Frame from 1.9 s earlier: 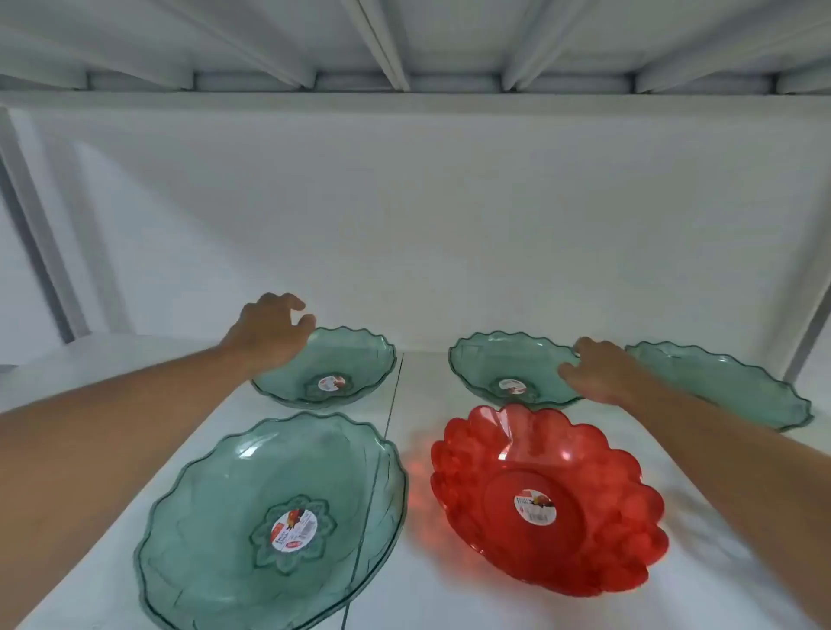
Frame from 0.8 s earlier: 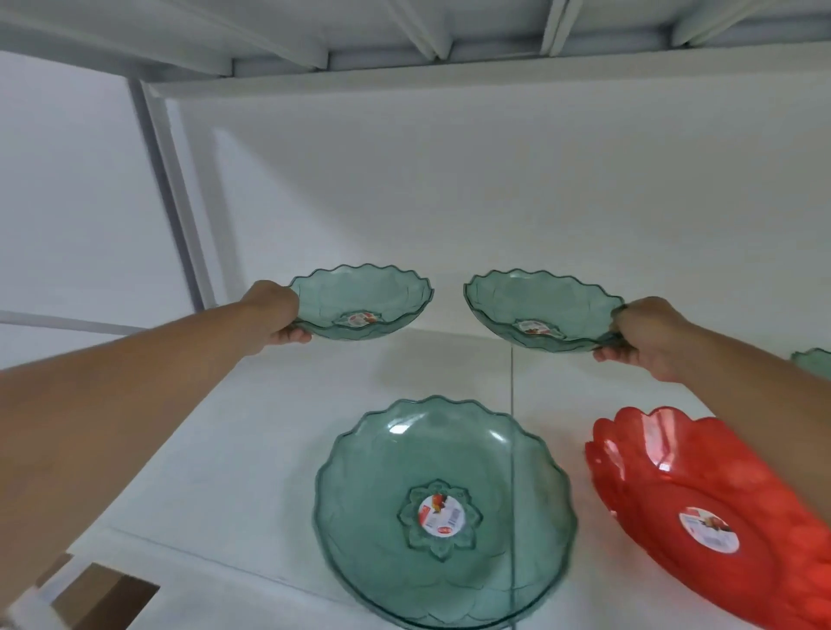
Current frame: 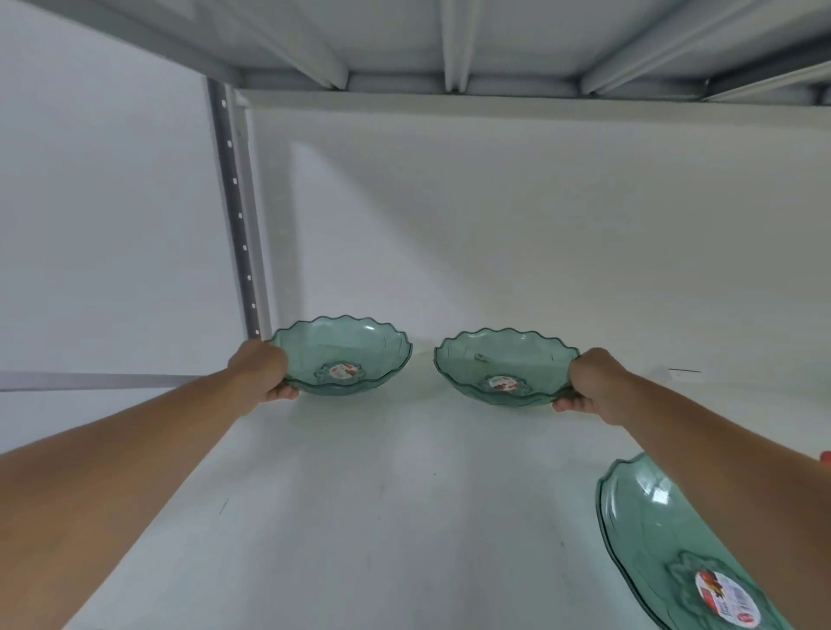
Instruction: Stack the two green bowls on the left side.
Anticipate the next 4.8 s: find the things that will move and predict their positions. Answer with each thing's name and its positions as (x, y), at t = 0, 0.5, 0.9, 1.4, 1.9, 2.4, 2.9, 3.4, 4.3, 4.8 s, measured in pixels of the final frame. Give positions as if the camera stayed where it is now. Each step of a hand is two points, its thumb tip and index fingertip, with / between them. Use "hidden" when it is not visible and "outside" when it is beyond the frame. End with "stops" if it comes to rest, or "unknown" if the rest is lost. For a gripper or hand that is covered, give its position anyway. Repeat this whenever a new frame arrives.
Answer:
green scalloped bowl: (682, 559) (682, 559) (682, 559) (682, 559) (682, 559) (682, 559) (682, 559) (682, 559) outside outside
left hand: (278, 361)/(286, 369) (285, 338)/(262, 350) (370, 308)/(358, 287) (415, 350)/(383, 318) (543, 477)/(466, 414) (682, 509)/(590, 454) (670, 497)/(587, 443) (659, 518)/(580, 463) (817, 477)/outside outside
right hand: (579, 377)/(565, 381) (565, 364)/(584, 364) (532, 348)/(546, 328) (647, 400)/(640, 365) outside/(820, 468) outside outside outside outside outside

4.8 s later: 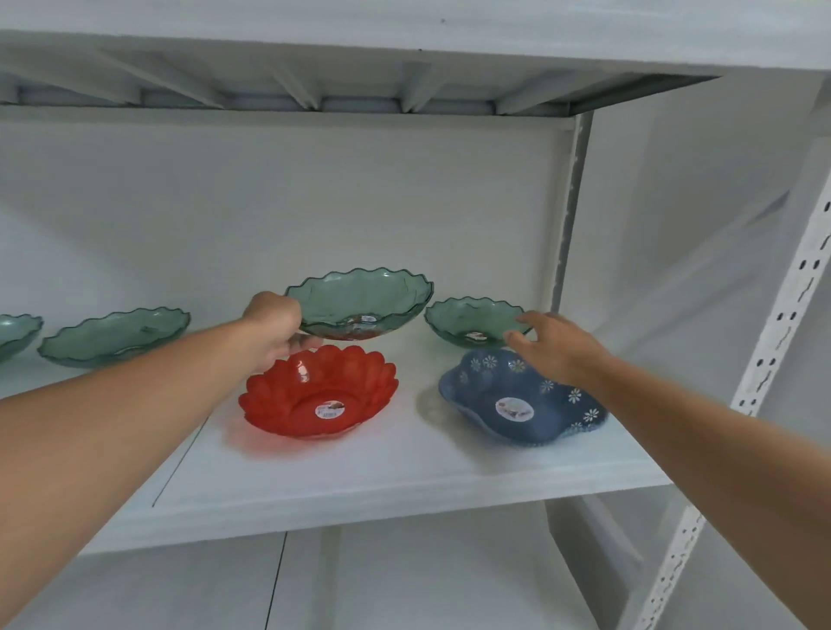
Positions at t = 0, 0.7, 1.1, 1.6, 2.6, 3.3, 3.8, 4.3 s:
green scalloped bowl: (360, 303) (342, 290) (294, 288) (140, 301) outside outside outside outside
green scalloped bowl: (476, 321) (476, 321) (474, 322) (365, 299) (190, 318) (124, 298) (118, 333) (108, 334)
left hand: (293, 316)/(309, 315) (295, 300)/(305, 303) (233, 308)/(246, 307) (53, 335)/(83, 325) outside outside outside outside
right hand: (508, 331)/(518, 317) (519, 324)/(532, 332) (520, 329)/(513, 336) (414, 308)/(403, 313) (239, 326)/(236, 329) (168, 309)/(173, 310) (168, 331)/(172, 334) (159, 339)/(171, 344)

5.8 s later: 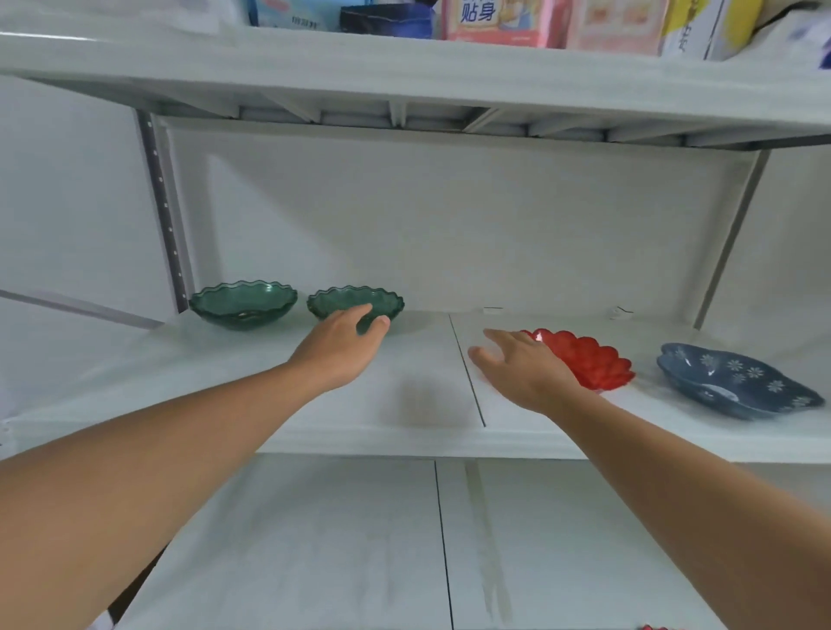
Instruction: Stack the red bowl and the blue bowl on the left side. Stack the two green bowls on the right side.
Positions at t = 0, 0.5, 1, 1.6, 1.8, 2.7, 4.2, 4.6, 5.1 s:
red scalloped bowl: (584, 360) (584, 360) (584, 360) (544, 326) (523, 333) (306, 339) (205, 352) stops
blue flower-patterned bowl: (736, 381) (736, 381) (736, 381) (706, 342) (664, 344) (451, 345) (360, 360) stops
left hand: (385, 315)/(370, 304) (538, 311)/(511, 302) (532, 344)/(494, 335) (503, 335)/(508, 343) (477, 340)/(486, 343) (243, 346)/(257, 347) (155, 280)/(151, 270) (188, 255)/(191, 247) (189, 259)/(193, 253)
right hand: (476, 346)/(486, 328) (713, 361)/(712, 356) (792, 378)/(809, 386) (771, 364)/(748, 367) (728, 364)/(706, 366) (525, 365)/(506, 367) (373, 305)/(403, 300) (313, 273)/(341, 260) (327, 279)/(352, 268)

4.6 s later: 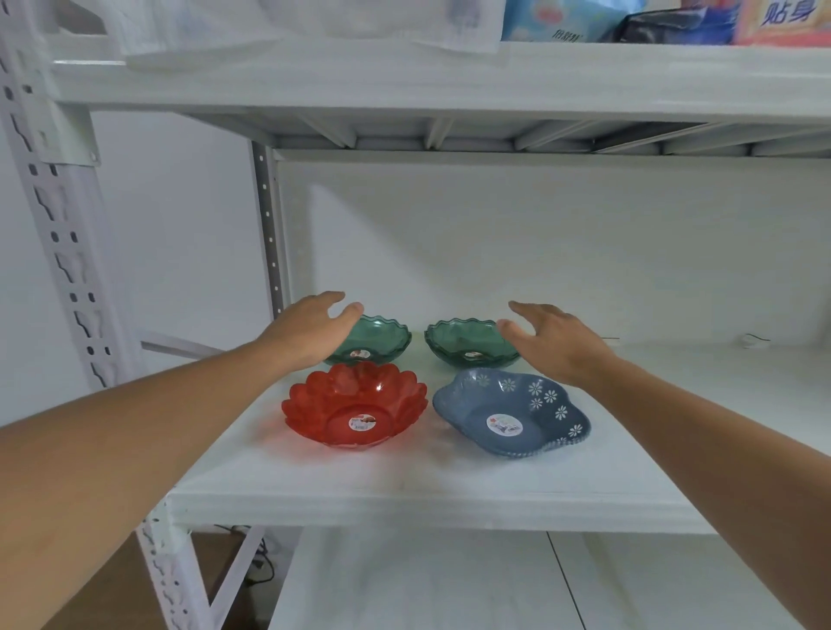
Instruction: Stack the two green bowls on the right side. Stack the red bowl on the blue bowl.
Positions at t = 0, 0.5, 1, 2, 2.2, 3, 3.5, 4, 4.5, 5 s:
green scalloped bowl: (369, 349) (369, 349) (369, 349) (383, 329) (417, 312) (592, 333) (666, 352) (682, 361) stops
green scalloped bowl: (471, 353) (471, 353) (471, 353) (496, 340) (528, 334) (721, 368) (796, 365) (785, 371) (807, 368) (807, 368)
green scalloped bowl: (371, 338) (371, 338) (371, 338) (383, 316) (416, 299) (592, 319) (667, 338) (682, 347) stops
green scalloped bowl: (470, 340) (470, 340) (470, 340) (497, 327) (530, 322) (723, 352) (796, 351) (785, 357) (807, 353) (807, 353)
left hand: (361, 302)/(345, 290) (359, 306)/(344, 297) (334, 319)/(319, 316) (341, 320)/(349, 325) (370, 313)/(383, 317) (545, 325)/(551, 329) (624, 342)/(622, 348) (651, 359)/(639, 361) (726, 341)/(681, 323) (753, 369)/(696, 344)
right hand: (502, 319)/(512, 301) (513, 324)/(520, 308) (523, 336)/(528, 335) (543, 343)/(535, 347) (580, 339)/(569, 340) (805, 371)/(783, 374) outside outside outside outside

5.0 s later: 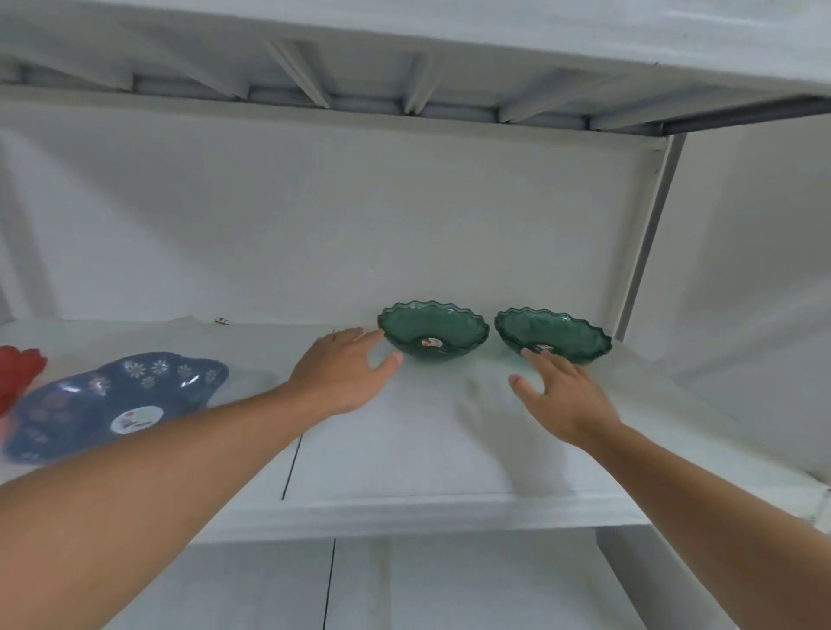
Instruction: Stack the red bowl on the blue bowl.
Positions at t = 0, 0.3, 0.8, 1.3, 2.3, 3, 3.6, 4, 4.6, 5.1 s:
red scalloped bowl: (17, 374) (17, 374) (17, 374) (17, 374) outside (205, 347) (364, 363) (457, 383) (486, 400) (485, 404)
blue flower-patterned bowl: (119, 403) (119, 403) (119, 403) (119, 403) (156, 390) (375, 381) (538, 392) (617, 400) (631, 411) (689, 417)
left hand: (399, 351)/(379, 324) (342, 404)/(318, 371) (184, 446)/(196, 397) outside outside (122, 354)/(136, 363) (303, 368)/(313, 377) (397, 389)/(411, 401) (413, 396)/(418, 413) (430, 307)/(391, 293)
right hand: (515, 373)/(528, 345) (489, 407)/(496, 377) (367, 437)/(396, 397) (215, 428)/(255, 396) (233, 411)/(217, 413) (458, 415)/(449, 409) (631, 435)/(608, 421) (696, 441)/(674, 429) (697, 409)/(684, 427) (630, 323)/(620, 310)

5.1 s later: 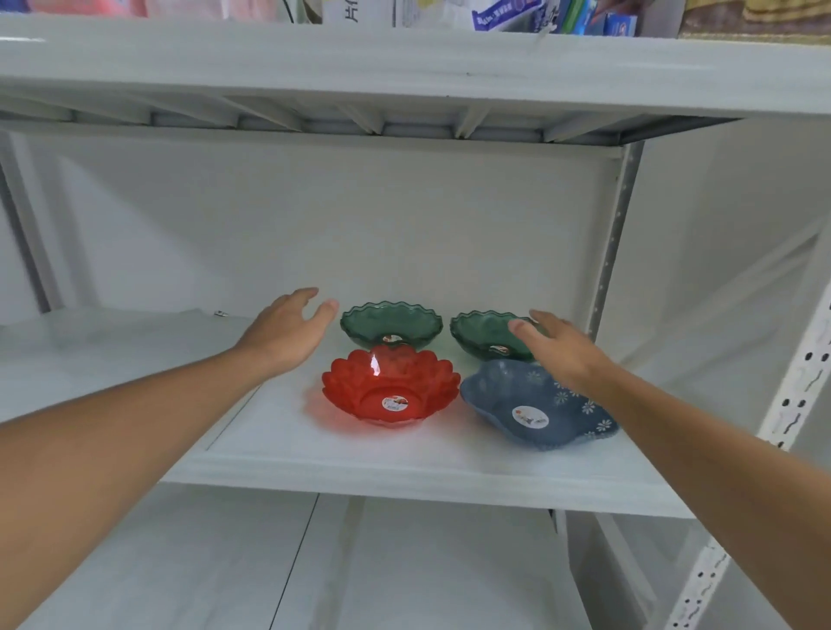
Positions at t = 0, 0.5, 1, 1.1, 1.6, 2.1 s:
red scalloped bowl: (391, 386) (390, 385) (388, 380) (389, 358) (528, 332) (540, 397)
left hand: (333, 297)/(317, 287) (348, 420)/(324, 355) (355, 410)/(328, 349) (356, 392)/(334, 332) (494, 360)/(472, 306) (513, 402)/(490, 358)
right hand: (514, 317)/(528, 308) (421, 424)/(439, 349) (413, 422)/(415, 357) (413, 405)/(414, 345) (551, 368)/(567, 306) (576, 449)/(566, 389)

